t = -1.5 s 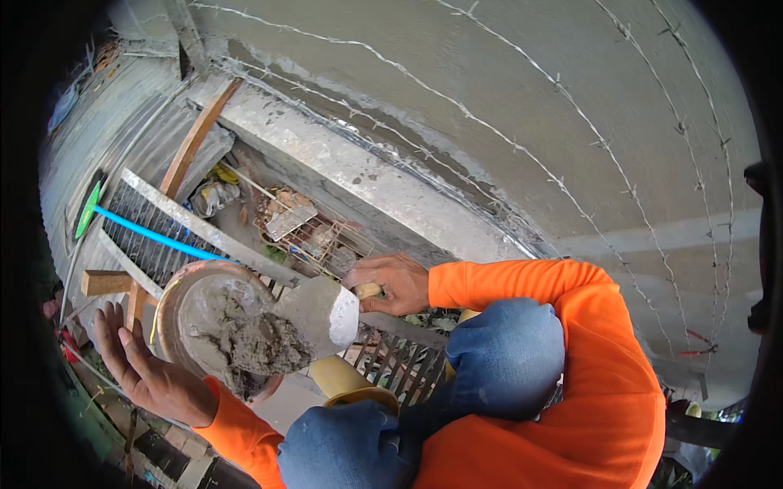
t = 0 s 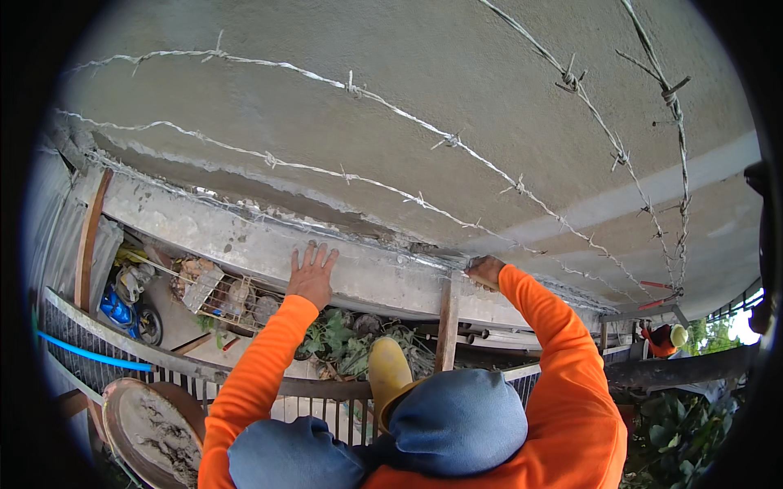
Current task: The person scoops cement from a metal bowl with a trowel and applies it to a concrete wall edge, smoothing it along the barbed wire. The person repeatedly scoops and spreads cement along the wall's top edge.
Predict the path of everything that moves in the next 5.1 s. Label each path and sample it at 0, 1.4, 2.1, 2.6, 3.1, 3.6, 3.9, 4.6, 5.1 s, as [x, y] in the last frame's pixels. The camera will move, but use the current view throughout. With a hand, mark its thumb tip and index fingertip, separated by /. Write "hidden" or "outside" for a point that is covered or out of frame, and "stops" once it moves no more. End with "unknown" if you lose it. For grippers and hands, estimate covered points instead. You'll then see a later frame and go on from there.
metal trowel with wooden handle: [465, 262] [477, 276] [479, 267] [485, 274] [477, 267] [457, 266] [454, 264] [472, 270] [282, 311]
right hand: [464, 271]/[474, 280] [477, 288]/[481, 295] [479, 281]/[486, 276] [485, 284]/[488, 285] [478, 279]/[481, 278] [460, 278]/[463, 275] [458, 274]/[462, 271] [477, 280]/[481, 279] [327, 315]/[322, 299]

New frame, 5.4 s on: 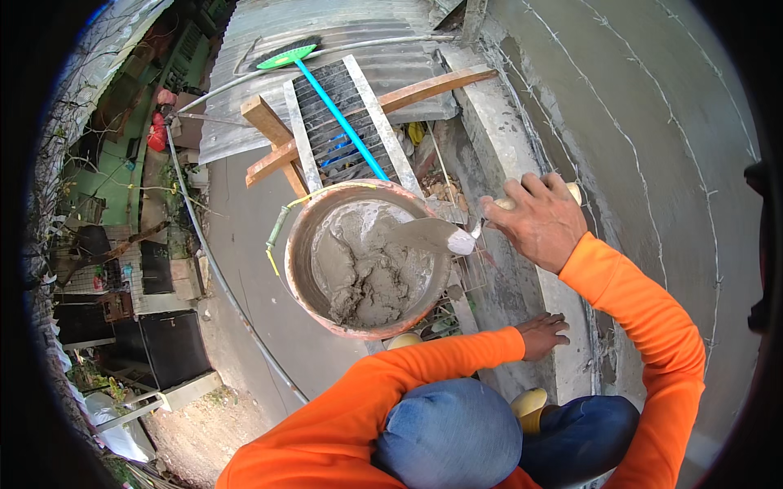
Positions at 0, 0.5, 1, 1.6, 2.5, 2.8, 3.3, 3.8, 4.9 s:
metal trowel with wooden handle: [450, 236] [418, 274] [430, 284] [602, 362] [601, 384] [602, 390] [598, 392] [610, 381] [604, 372]
left hand: [547, 348]/[565, 342] [545, 349]/[563, 343] [526, 350]/[537, 345] [578, 307]/[604, 292] [552, 310]/[580, 297] [551, 311]/[580, 297] unknown
right hand: [503, 232]/[493, 214] [460, 258]/[447, 240] [460, 300]/[465, 280] [591, 388]/[598, 381] [597, 391]/[595, 396] [597, 396]/[593, 402] [589, 404]/[591, 404] [605, 388]/[600, 394] [601, 377]/[601, 379]

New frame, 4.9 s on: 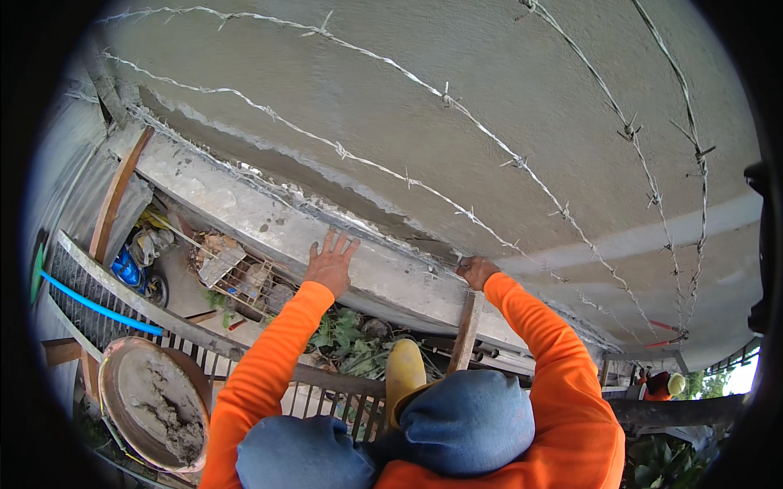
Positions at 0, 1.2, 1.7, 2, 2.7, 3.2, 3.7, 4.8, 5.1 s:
metal trowel with wooden handle: [455, 260] [477, 273] [493, 275] [284, 299] [202, 367] [255, 312] [489, 269] [481, 274] [479, 281]
left hand: [345, 281]/[354, 241] [343, 274]/[355, 235] [346, 255]/[366, 223] [381, 284]/[387, 258] [364, 308]/[372, 286] [348, 271]/[350, 245] [358, 256]/[374, 222] [350, 280]/[361, 240] [350, 279]/[362, 240]
right hand: [454, 269]/[460, 267] [482, 286]/[487, 286] [501, 291]/[506, 289] [331, 283]/[323, 264] [217, 353]/[206, 335] [280, 323]/[271, 303] [493, 297]/[497, 288] [484, 281]/[490, 292] [481, 291]/[489, 294]

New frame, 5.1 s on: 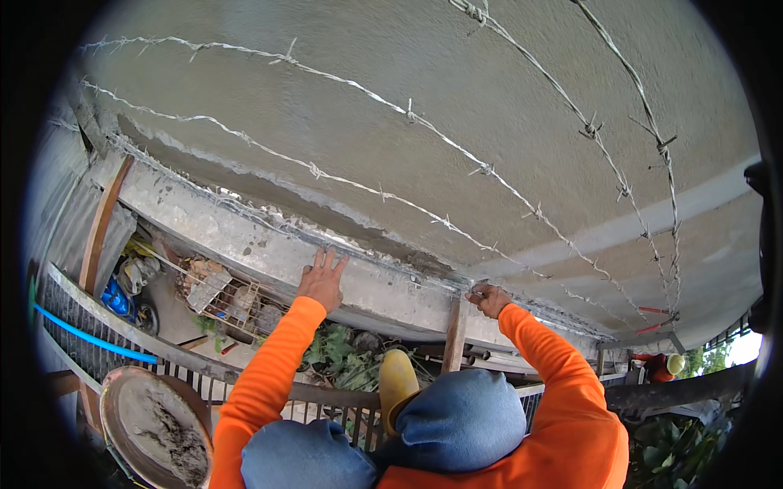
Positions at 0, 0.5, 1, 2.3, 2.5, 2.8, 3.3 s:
metal trowel with wooden handle: [462, 286] [448, 274] [427, 264] [450, 270] [458, 273] [468, 276] [482, 287]
right hand: [466, 295]/[473, 298] [449, 284]/[456, 282] [427, 278]/[434, 275] [451, 280]/[455, 285] [462, 285]/[464, 289] [469, 287]/[476, 287] [493, 299]/[499, 300]

